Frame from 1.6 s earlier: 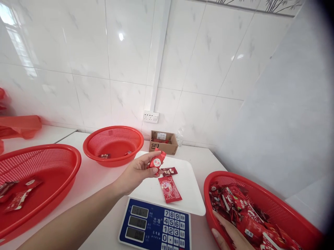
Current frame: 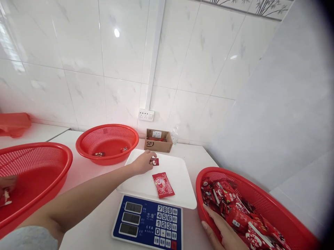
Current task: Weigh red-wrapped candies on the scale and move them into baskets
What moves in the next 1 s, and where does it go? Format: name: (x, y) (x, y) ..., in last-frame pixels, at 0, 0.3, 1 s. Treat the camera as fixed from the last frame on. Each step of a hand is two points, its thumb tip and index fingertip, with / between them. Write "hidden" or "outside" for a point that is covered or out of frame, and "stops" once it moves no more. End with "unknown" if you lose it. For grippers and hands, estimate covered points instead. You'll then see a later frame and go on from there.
small dark red wrapped candy: (154, 162) (126, 138) (116, 152)
left hand: (150, 166)/(157, 159) (129, 142)/(131, 138) (163, 181)/(170, 181)

